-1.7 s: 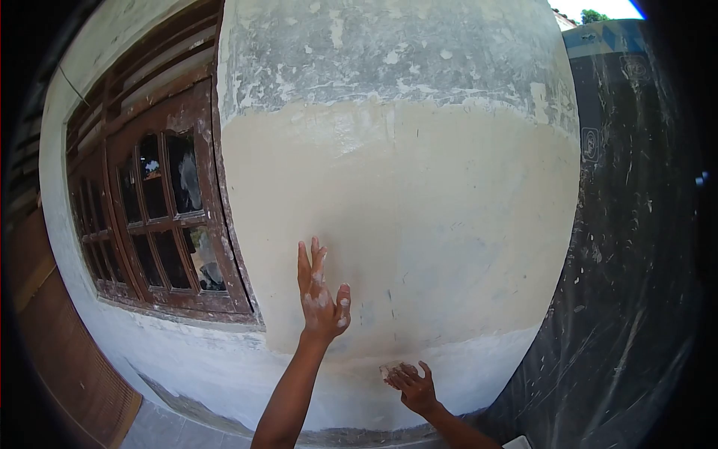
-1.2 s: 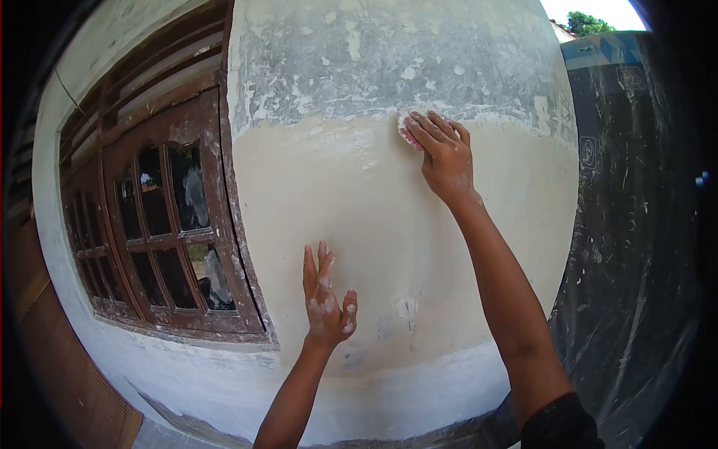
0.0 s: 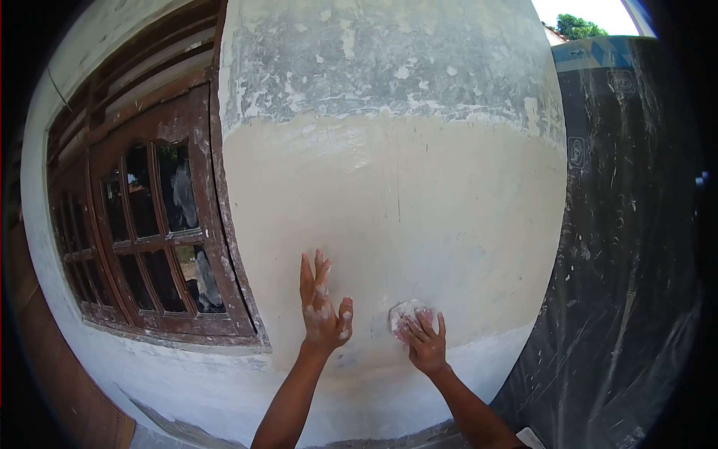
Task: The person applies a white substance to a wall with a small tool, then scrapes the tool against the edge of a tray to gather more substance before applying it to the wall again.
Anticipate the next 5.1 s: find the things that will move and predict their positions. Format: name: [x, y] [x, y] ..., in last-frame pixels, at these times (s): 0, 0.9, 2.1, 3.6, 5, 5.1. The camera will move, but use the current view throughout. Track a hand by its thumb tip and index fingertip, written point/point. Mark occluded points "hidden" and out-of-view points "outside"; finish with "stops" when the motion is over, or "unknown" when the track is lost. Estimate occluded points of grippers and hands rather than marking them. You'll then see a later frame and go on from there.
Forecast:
small pink plaster-coated scraper: [408, 319] [410, 364] [401, 140] [420, 135] [412, 139] [414, 144]
left hand: [347, 295]/[326, 261] [351, 298]/[330, 264] [384, 300]/[360, 269] [385, 299]/[364, 266] [366, 304]/[343, 270] [361, 301]/[337, 269]
right hand: [413, 339]/[401, 326] [417, 370]/[402, 368] [421, 153]/[397, 138] [431, 158]/[414, 137] [425, 158]/[403, 141] [425, 164]/[406, 145]

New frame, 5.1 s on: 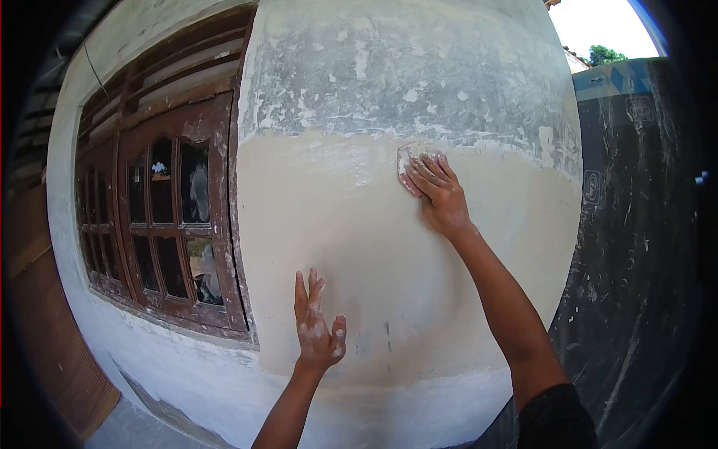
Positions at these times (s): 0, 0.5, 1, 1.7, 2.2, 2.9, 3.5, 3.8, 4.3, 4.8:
small pink plaster-coated scraper: [416, 167] [435, 185] [421, 341] [415, 370] [407, 181] [438, 187] [429, 174] [378, 323] [431, 212] [418, 218]
left hand: [340, 313]/[321, 279] [346, 308]/[328, 272] [345, 315]/[330, 281] [342, 324]/[324, 290] [353, 321]/[337, 287] [361, 319]/[346, 285] [328, 315]/[315, 280] [306, 319]/[295, 283] [309, 327]/[299, 291] [315, 335]/[305, 300]
right hand: [427, 188]/[407, 168] [450, 209]/[430, 189] [430, 351]/[412, 341] [424, 384]/[410, 377] [417, 206]/[399, 183] [441, 213]/[430, 184] [432, 206]/[424, 176] [384, 346]/[371, 326] [433, 238]/[426, 211] [429, 240]/[414, 214]

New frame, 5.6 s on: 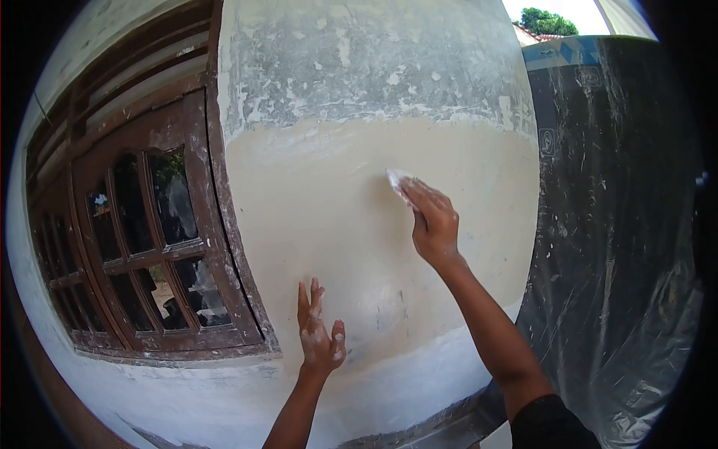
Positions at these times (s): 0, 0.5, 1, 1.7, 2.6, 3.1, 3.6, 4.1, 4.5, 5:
small pink plaster-coated scraper: [402, 185] [397, 359] [491, 411] [525, 434] outside outside outside outside outside outside
left hand: [338, 321]/[322, 290] [363, 363]/[344, 337] [482, 416]/[472, 403] [533, 434]/[528, 432] outside outside stops
right hand: [418, 206]/[404, 185] [407, 373]/[390, 367] [501, 409]/[492, 405] [532, 435]/[525, 431] outside outside outside outside outside outside

